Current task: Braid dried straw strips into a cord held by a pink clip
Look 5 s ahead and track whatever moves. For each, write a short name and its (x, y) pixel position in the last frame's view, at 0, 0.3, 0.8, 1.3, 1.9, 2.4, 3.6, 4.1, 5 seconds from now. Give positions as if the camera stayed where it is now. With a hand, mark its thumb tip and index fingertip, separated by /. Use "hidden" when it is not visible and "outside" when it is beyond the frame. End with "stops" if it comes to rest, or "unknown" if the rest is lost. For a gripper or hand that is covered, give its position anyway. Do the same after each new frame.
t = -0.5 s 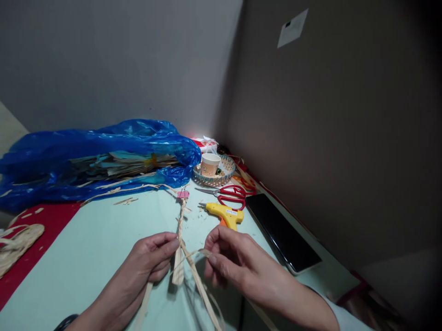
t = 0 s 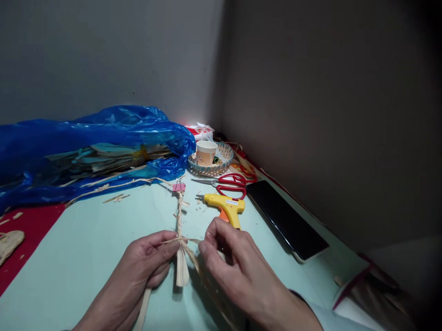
loose straw strip: (196, 242) (184, 257) (191, 253) (193, 250) (193, 252) hidden hidden hidden hidden
left hand: (187, 241)/(187, 242) (187, 242)/(187, 240) (189, 242)/(188, 239) (191, 244)/(185, 252) (192, 248)/(184, 259) (187, 248)/(185, 255) (181, 257)/(178, 253) (179, 255)/(173, 277) unknown
right hand: (198, 248)/(209, 258) (190, 264)/(200, 275) (197, 261)/(203, 270) (197, 271)/(197, 275) (201, 256)/(206, 271) (187, 290)/(174, 284) (182, 255)/(186, 277) (177, 253)/(189, 278) (175, 252)/(177, 281)

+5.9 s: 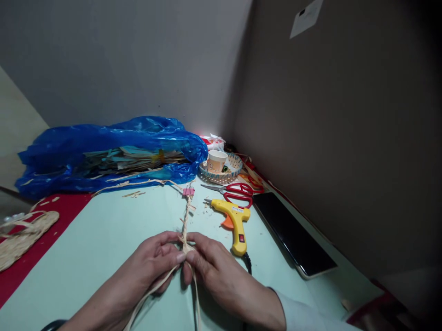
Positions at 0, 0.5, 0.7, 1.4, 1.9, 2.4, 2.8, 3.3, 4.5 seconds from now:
braided straw cord: (186, 219) (184, 223) (184, 225) (184, 225) (182, 228) (178, 230) (185, 226) (187, 226) (190, 227)
left hand: (191, 248)/(189, 242) (188, 250)/(185, 271) (190, 248)/(184, 271) (191, 256)/(178, 269) (190, 252)/(176, 268) (190, 256)/(179, 274) (188, 260)/(178, 279) (183, 257)/(173, 284) (199, 267)/(192, 269)
right hand: (187, 251)/(176, 252) (187, 250)/(191, 259) (189, 251)/(194, 260) (201, 272)/(185, 271) (191, 277)/(176, 266) (192, 255)/(188, 264) (187, 257)/(198, 275) (191, 262)/(189, 269) (190, 259)/(188, 273)

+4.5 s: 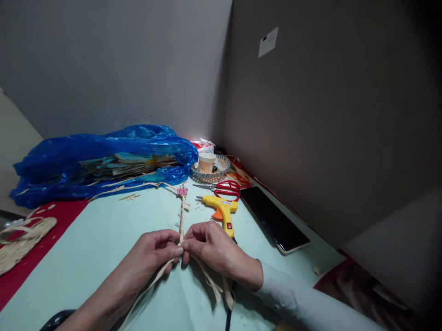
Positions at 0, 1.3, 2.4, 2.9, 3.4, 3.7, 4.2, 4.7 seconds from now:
right hand: (183, 245)/(182, 257) (185, 284)/(181, 280) (187, 242)/(193, 264) (184, 247)/(192, 264) (188, 242)/(187, 264) (189, 245)/(189, 262) (193, 246)/(190, 241) (196, 249)/(199, 262)

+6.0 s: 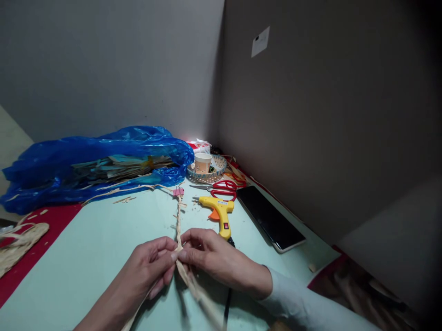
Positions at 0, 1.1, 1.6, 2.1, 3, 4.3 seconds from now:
left hand: (186, 251)/(179, 261) (188, 252)/(177, 265) (180, 257)/(167, 273) (182, 257)/(177, 276) (184, 270)/(186, 289) (185, 254)/(178, 266)
right hand: (173, 256)/(178, 256) (184, 248)/(187, 264) (188, 263)/(183, 267) (178, 251)/(179, 262) (176, 257)/(182, 253) (189, 255)/(193, 271)

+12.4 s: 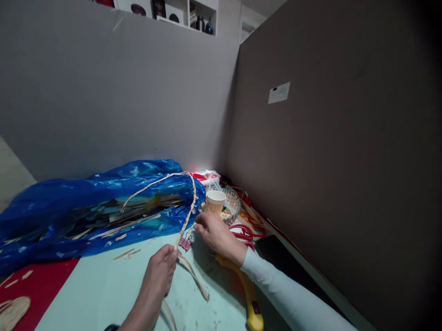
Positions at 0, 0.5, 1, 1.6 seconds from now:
right hand: (196, 226)/(194, 228) (191, 239)/(192, 243) (191, 247)/(186, 243) (184, 248)/(184, 245)

